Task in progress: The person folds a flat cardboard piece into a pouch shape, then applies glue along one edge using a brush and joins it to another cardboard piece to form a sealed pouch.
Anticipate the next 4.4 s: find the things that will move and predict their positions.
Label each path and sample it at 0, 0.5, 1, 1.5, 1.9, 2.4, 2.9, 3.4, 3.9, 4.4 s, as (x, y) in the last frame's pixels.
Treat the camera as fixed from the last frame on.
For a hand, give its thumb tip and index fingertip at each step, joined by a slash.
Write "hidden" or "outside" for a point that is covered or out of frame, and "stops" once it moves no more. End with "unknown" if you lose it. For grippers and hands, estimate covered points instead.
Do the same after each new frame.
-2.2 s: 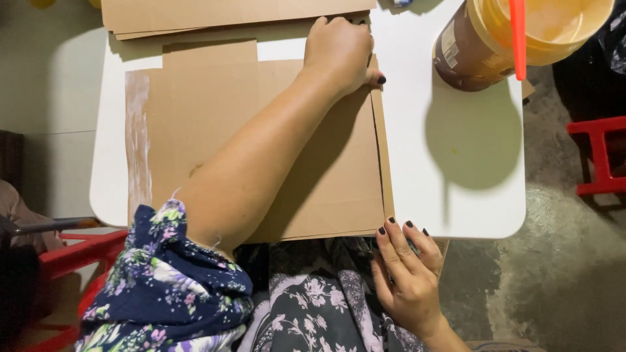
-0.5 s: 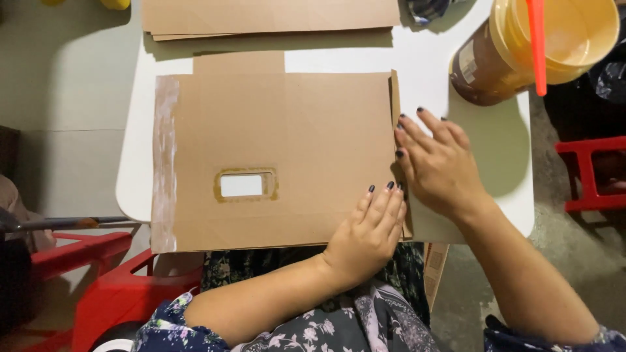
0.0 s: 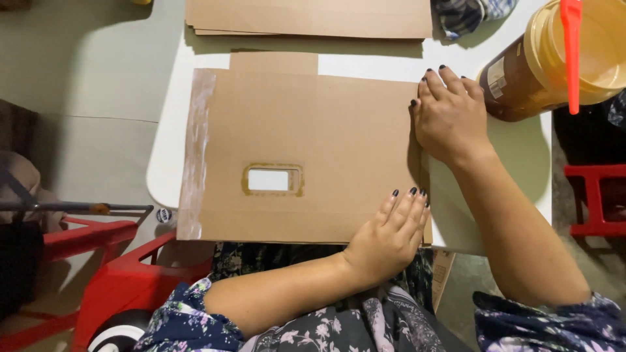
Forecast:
brown cardboard sheet with window cutout: (307, 158) (311, 162) (320, 164) (318, 161) (299, 157) (296, 156) (300, 158) (307, 150) stops
left hand: (417, 229)/(428, 211) (309, 209)/(304, 171) (307, 209)/(308, 174) (304, 208)/(314, 177) (305, 211)/(314, 180) (304, 208)/(312, 184) (279, 202)/(286, 185) (279, 209)/(285, 196) (284, 211)/(289, 200) (286, 214)/(290, 205)
right hand: (419, 102)/(420, 81) (439, 175)/(440, 173) (461, 175)/(465, 157) (336, 200)/(322, 174) (307, 172)/(305, 123) (303, 137)/(311, 91) (314, 146)/(314, 104) (300, 264)/(317, 178) (297, 241)/(308, 195) (300, 256)/(306, 220)

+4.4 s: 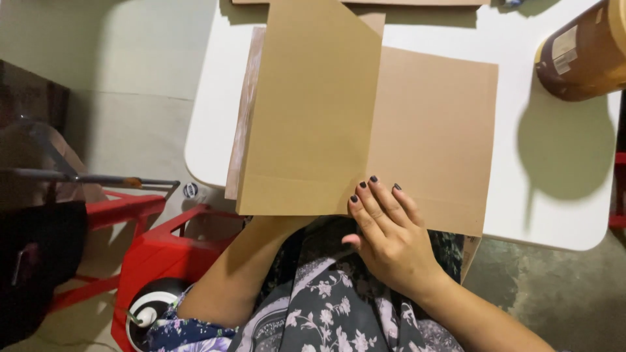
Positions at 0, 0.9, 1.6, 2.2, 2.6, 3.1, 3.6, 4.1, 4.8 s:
brown cardboard sheet with window cutout: (344, 125) (343, 131) (329, 132) (351, 135) (364, 137) (372, 137) (409, 159) (457, 196) (487, 177)
left hand: (317, 194)/(322, 185) (301, 185)/(304, 179) (310, 233)/(311, 229) (302, 234)/(311, 227) (306, 240)/(325, 243) (290, 207)/(298, 181) (318, 209)/(326, 183) (354, 199)/(367, 187) (333, 181)/(356, 144)
right hand: (342, 235)/(350, 200) (365, 114)/(356, 94) outside (387, 8)/outside outside outside (575, 159)/(554, 125) outside/(623, 212) outside

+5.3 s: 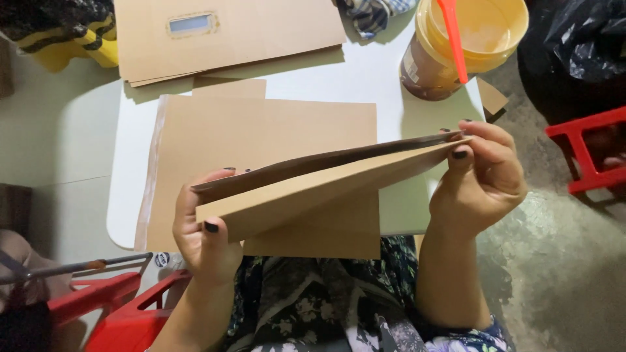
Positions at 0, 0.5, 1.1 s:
left hand: (211, 222)/(228, 177) (216, 218)/(234, 186) (218, 224)/(238, 194)

